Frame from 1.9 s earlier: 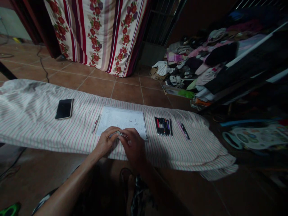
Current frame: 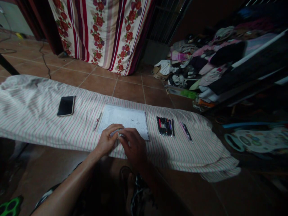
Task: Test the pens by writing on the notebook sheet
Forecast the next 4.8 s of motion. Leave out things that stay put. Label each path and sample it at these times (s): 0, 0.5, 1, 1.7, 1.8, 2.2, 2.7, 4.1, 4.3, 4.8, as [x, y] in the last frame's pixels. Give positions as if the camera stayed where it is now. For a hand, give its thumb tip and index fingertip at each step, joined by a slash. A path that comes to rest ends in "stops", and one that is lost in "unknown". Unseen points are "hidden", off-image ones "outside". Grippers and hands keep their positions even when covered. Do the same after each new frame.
light blue-green pen: [119, 133] [120, 131] [118, 129] [114, 126] [113, 126] [113, 127] [117, 130] hidden hidden hidden
thin white ink refill: hidden hidden hidden hidden hidden [129, 123] [140, 118] hidden hidden hidden
left hand: [120, 132]/[124, 129] [120, 132]/[123, 130] [119, 131]/[122, 130] [113, 130]/[115, 129] [112, 130]/[114, 129] [112, 132]/[114, 130] [115, 135]/[117, 133] unknown
right hand: [121, 136]/[118, 133] [123, 132]/[122, 129] [122, 127]/[120, 125] [124, 122]/[125, 116] [129, 121]/[129, 117] [127, 125]/[127, 125] [142, 122]/[142, 119] unknown

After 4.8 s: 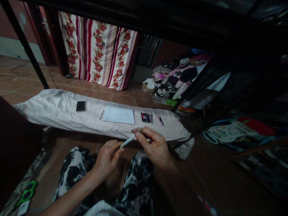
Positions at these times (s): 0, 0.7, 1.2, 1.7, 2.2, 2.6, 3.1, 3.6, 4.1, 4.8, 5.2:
light blue-green pen: [126, 142] [125, 145] [124, 145] [123, 145] [119, 138] [117, 134] stops
small pen tip piece: hidden hidden hidden hidden hidden hidden hidden [128, 109] [132, 106] [129, 110] [129, 115]
left hand: [122, 148]/[125, 145] [122, 150]/[125, 147] [122, 151]/[124, 147] [122, 150]/[125, 148] [120, 140]/[122, 139] [119, 136]/[120, 135] [119, 137]/[120, 135] [119, 137]/[120, 135] [121, 137]/[122, 136] [119, 138]/[121, 137] [118, 140]/[121, 138]
right hand: [136, 133]/[131, 133] [129, 141]/[127, 136] [131, 138]/[129, 138] [129, 138]/[127, 134] [133, 121]/[132, 121] [132, 116]/[131, 116] [129, 113]/[129, 114] [127, 109]/[128, 111] [133, 106]/[134, 106] [130, 111]/[130, 110] [130, 116]/[129, 116]

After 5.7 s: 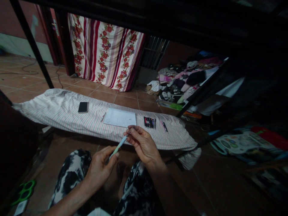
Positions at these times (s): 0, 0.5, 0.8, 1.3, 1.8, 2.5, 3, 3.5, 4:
small pen tip piece: [128, 131] [129, 133] [129, 133] [128, 133] [127, 134] [128, 136] stops
right hand: [131, 129]/[130, 128] [131, 130]/[130, 129] [131, 131]/[130, 130] [128, 132]/[128, 130] [128, 134]/[127, 130] [128, 136]/[126, 131] [128, 138]/[128, 136] [129, 138]/[127, 135] [127, 138]/[126, 134]

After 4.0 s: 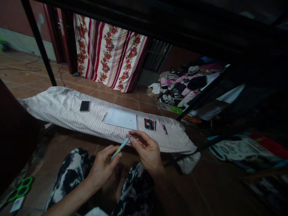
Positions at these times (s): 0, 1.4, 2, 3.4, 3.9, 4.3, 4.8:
light blue-green pen: [120, 148] [122, 151] [124, 150] [125, 149] stops
left hand: [121, 153]/[124, 148] [122, 156]/[125, 149] [123, 157]/[127, 146] [130, 148]/[131, 147] stops
right hand: [130, 138]/[129, 134] [137, 135]/[136, 134] [135, 136]/[135, 136] [133, 140]/[133, 139] [132, 141]/[130, 139] stops

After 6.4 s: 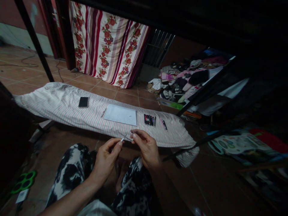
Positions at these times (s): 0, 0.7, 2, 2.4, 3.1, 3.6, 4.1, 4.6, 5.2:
light blue-green pen: [121, 142] [119, 146] [120, 149] [121, 150] [121, 149] [121, 148] [123, 146] [124, 145] [124, 148]
left hand: [123, 143]/[124, 141] [123, 145]/[126, 144] [124, 148]/[127, 147] [123, 150]/[125, 151] [124, 148]/[128, 150] [125, 147]/[128, 147] [126, 145]/[128, 145] [126, 145]/[128, 144] [125, 148]/[128, 150]
right hand: [133, 135]/[132, 132] [135, 137]/[132, 135] [136, 142]/[131, 141] [136, 145]/[130, 143] [132, 147]/[131, 138] [129, 144]/[128, 142] [130, 141]/[128, 139] [132, 140]/[129, 137] [134, 144]/[131, 144]

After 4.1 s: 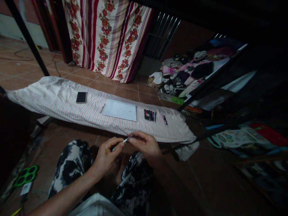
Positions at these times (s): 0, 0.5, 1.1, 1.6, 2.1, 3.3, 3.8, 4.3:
right hand: [129, 139]/[127, 136] [131, 138]/[128, 134] [133, 142]/[130, 142] [136, 138]/[133, 134] [131, 139]/[130, 137] [136, 137]/[134, 137] stops

